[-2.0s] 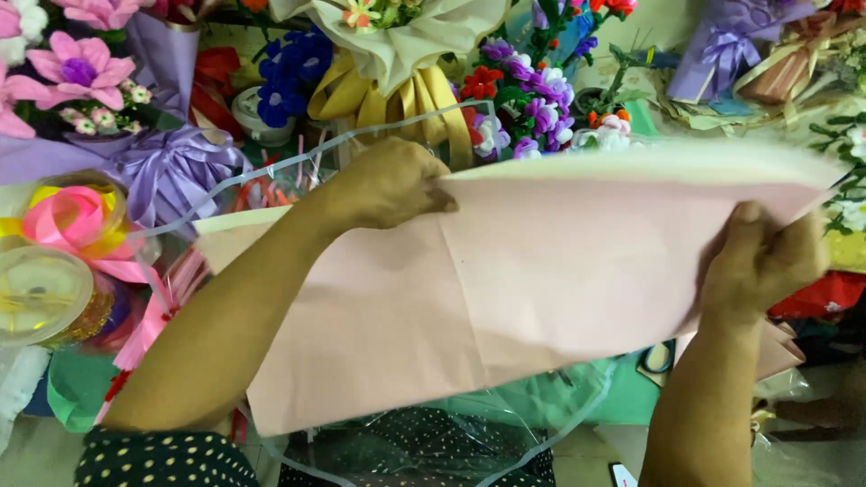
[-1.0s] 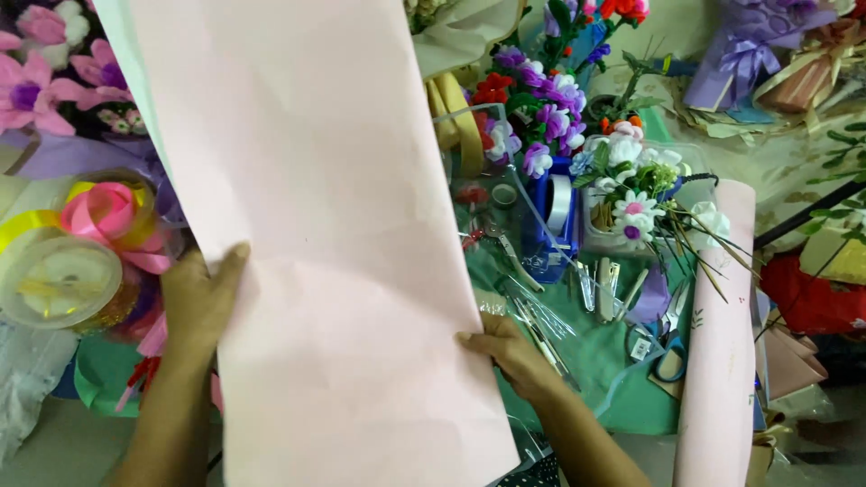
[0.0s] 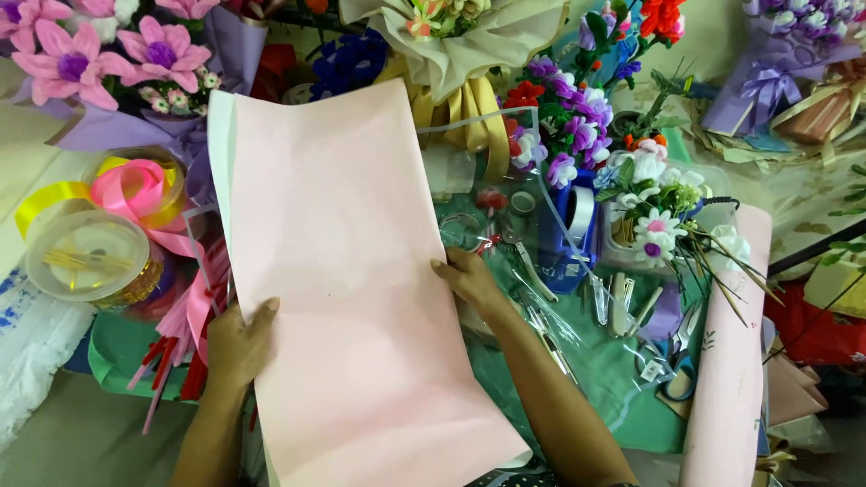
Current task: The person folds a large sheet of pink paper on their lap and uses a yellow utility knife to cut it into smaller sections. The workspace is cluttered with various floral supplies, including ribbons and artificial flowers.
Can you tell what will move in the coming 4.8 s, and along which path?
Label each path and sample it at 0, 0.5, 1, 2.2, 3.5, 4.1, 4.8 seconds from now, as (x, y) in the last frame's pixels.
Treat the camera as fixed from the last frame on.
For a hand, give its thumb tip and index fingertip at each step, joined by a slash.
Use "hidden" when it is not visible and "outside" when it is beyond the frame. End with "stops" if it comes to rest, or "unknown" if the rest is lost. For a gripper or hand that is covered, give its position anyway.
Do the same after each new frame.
large folded pink paper sheet: (349, 281) (361, 282) (363, 277) (305, 246) (336, 241) (343, 243) (334, 246)
clear cellophane sheet with grey border: (487, 304) (487, 304) (487, 304) (487, 304) (497, 289) (507, 289) (492, 282)
left hand: (277, 301)/(264, 324) (287, 296)/(281, 315) (281, 301)/(274, 317) (234, 308)/(228, 344) (441, 361)/(457, 311) (474, 361)/(490, 313) (477, 355)/(484, 312)
right hand: (435, 267)/(438, 275) (449, 285)/(451, 300) (495, 370)/(506, 390) (502, 365)/(520, 389) (626, 389)/(631, 393) (588, 399)/(589, 373) (560, 366)/(563, 349)

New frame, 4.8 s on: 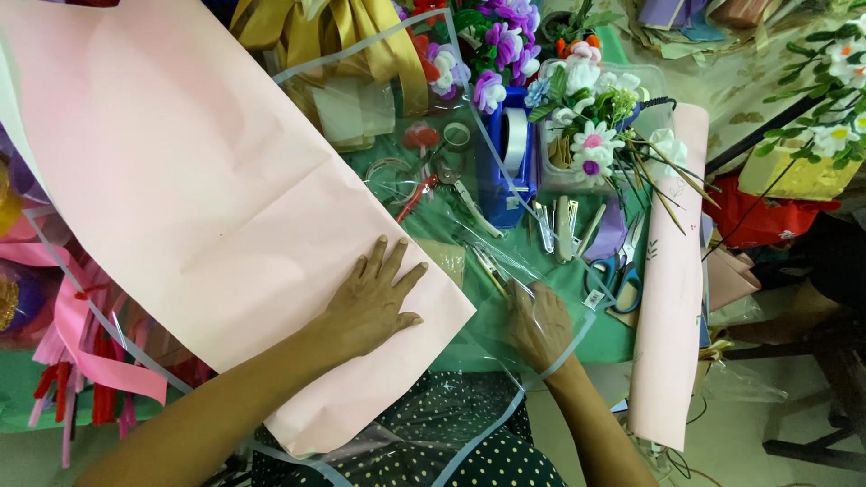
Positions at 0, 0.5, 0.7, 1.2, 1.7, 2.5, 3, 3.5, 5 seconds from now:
yellow utility knife: (494, 275) (492, 274) (489, 279) (607, 388) (470, 284) (444, 314) (451, 272) (475, 261) (487, 317)
left hand: (418, 317)/(421, 269) (418, 313)/(419, 264) (420, 311)/(420, 262) (425, 310)/(429, 264) (425, 308)/(421, 261) (419, 302)/(412, 248) (433, 304)/(415, 252) (446, 315)/(425, 254) (462, 320)/(435, 266)
right hand: (511, 306)/(512, 288) (505, 308)/(513, 299) (503, 311)/(515, 303) (647, 416)/(656, 410) (485, 303)/(487, 295) (473, 304)/(465, 291) (462, 292)/(471, 289) (468, 292)/(470, 296) (511, 338)/(519, 339)

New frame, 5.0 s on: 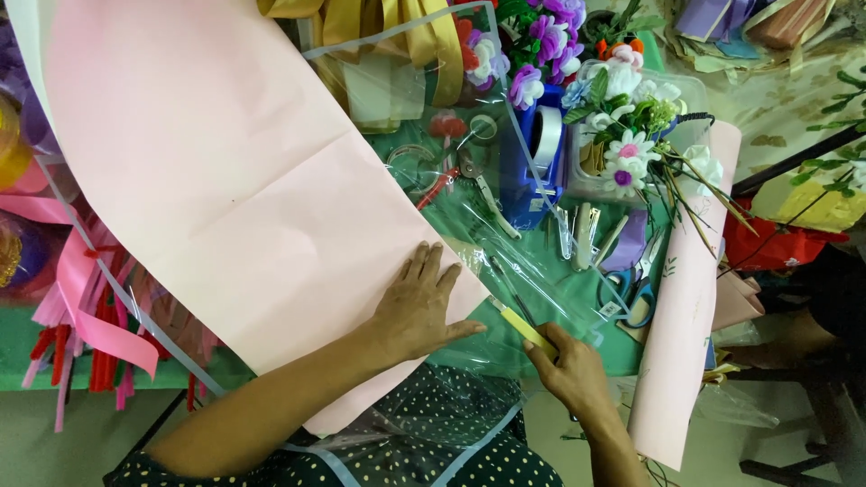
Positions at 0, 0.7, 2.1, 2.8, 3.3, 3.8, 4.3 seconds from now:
yellow utility knife: (522, 326) (520, 319) (518, 304) (519, 299) (509, 293) (502, 285) (502, 284)
left hand: (480, 321)/(455, 262) (451, 289)/(448, 251) (455, 302)/(446, 250) (456, 302)/(447, 249) (456, 303)/(447, 249) (455, 304)/(445, 250) (441, 276)/(438, 244)
right hand: (527, 343)/(533, 345) (530, 337)/(530, 310) (531, 316)/(526, 301) (530, 309)/(525, 297) (522, 302)/(516, 288) (513, 296)/(508, 283) (512, 295)/(506, 278)

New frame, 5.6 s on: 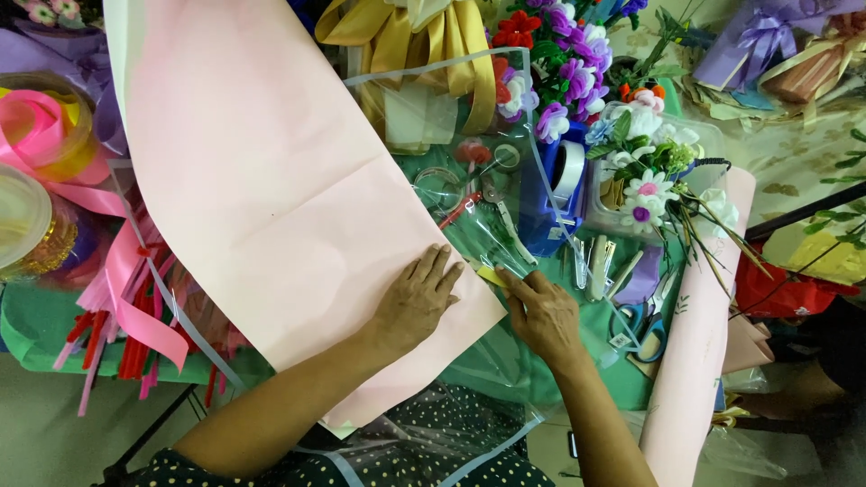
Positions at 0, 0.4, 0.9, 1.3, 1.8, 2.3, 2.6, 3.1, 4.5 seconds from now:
large folded pink paper sheet: (281, 214) (284, 218) (299, 226) (299, 229) (300, 230) (301, 229) (301, 225) (304, 228) (325, 258)
yellow utility knife: (494, 277) (493, 293) (492, 317) (493, 319) (483, 294) (478, 281) (481, 285) (488, 291) (511, 321)
clear cellophane sheet with grey border: (457, 241) (457, 241) (457, 241) (457, 241) (457, 241) (457, 241) (457, 241) (457, 241) (466, 259)
left hand: (457, 296)/(461, 267) (456, 291)/(462, 268) (448, 305)/(448, 263) (449, 309)/(450, 268) (447, 311)/(449, 271) (450, 317)/(451, 271) (419, 414)/(439, 335) (277, 447)/(354, 385) (320, 445)/(336, 443)
right hand: (511, 290)/(498, 277) (506, 309)/(495, 289) (507, 336)/(501, 309) (506, 338)/(501, 312) (496, 310)/(489, 290) (489, 297)/(482, 277) (490, 303)/(490, 269) (502, 309)/(491, 275) (528, 334)/(509, 313)

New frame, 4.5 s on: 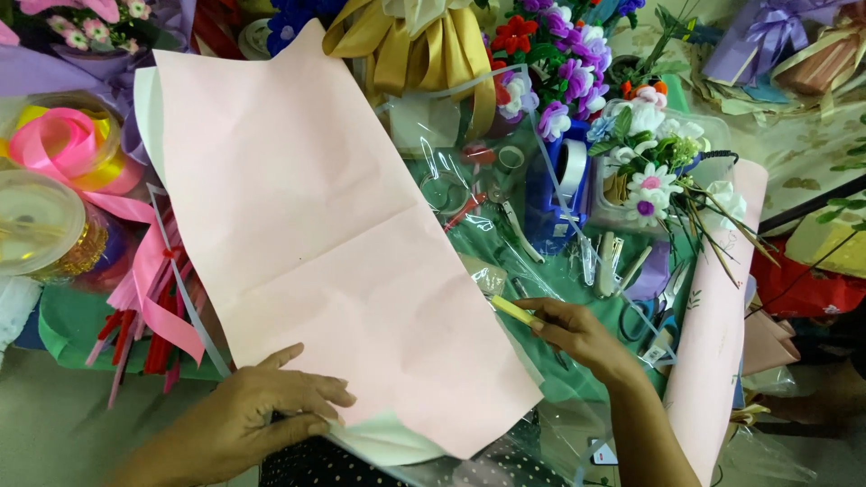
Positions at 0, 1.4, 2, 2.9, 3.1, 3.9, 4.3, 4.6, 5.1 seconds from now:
large folded pink paper sheet: (332, 250) (355, 278) stops
yellow utility knife: (516, 313) (530, 340) (521, 328) (518, 321) (518, 320) (519, 319) (520, 312) (513, 304) (496, 286)
left hand: (328, 424)/(344, 424) (447, 310)/(455, 257) (444, 312)/(450, 257) (442, 314)/(459, 265) (442, 314)/(459, 267) (443, 317)/(460, 266) (440, 319)/(458, 268) stops
right hand: (533, 325)/(514, 305) (529, 365)/(528, 327) (527, 358)/(527, 319) (526, 352)/(524, 314) (526, 352)/(525, 314) (536, 345)/(527, 314) (541, 332)/(527, 308) (531, 320)/(517, 305) (514, 301)/(502, 286)

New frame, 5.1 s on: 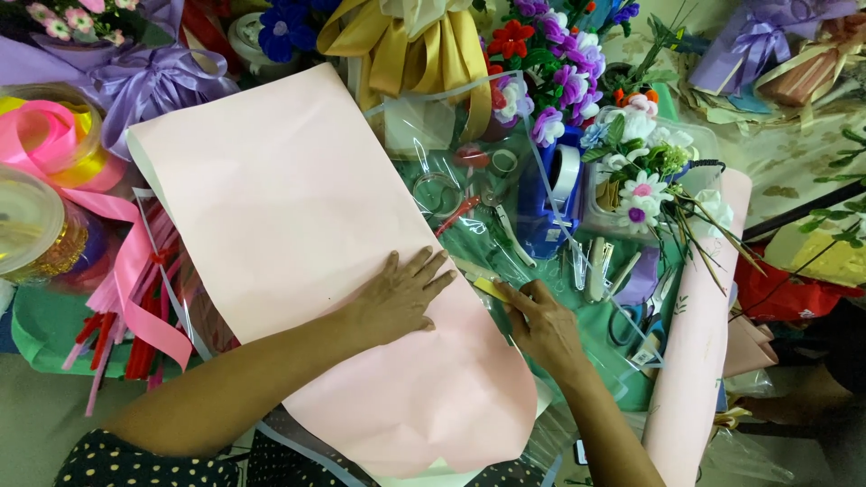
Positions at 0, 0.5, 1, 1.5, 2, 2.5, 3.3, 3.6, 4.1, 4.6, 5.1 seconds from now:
large folded pink paper sheet: (348, 284) (349, 283) (335, 272) (342, 278) (343, 283) (346, 287) (341, 298) (367, 309) (367, 356) (364, 357) (359, 355)
yellow utility knife: (491, 289) (483, 276) (604, 291) (619, 263) (616, 257) (617, 266) (617, 266) (617, 266) (617, 266) (616, 262) (608, 256)
left hand: (431, 324)/(453, 272) (430, 326)/(454, 271) (430, 325)/(454, 272) (404, 360)/(427, 296) (356, 462)/(388, 371) (328, 446)/(365, 352) (281, 485)/(330, 371) (297, 455)/(337, 432) outside (413, 330)/(435, 304) (437, 306)/(454, 289)
right hand: (509, 305)/(496, 290) (503, 290)/(488, 275) (612, 323)/(608, 293) (631, 284)/(622, 255) (640, 279)/(632, 254) (500, 332)/(502, 320) (517, 367)/(493, 339) (559, 365)/(531, 328) (565, 409)/(532, 390) (620, 288)/(625, 268) (614, 273)/(624, 266)

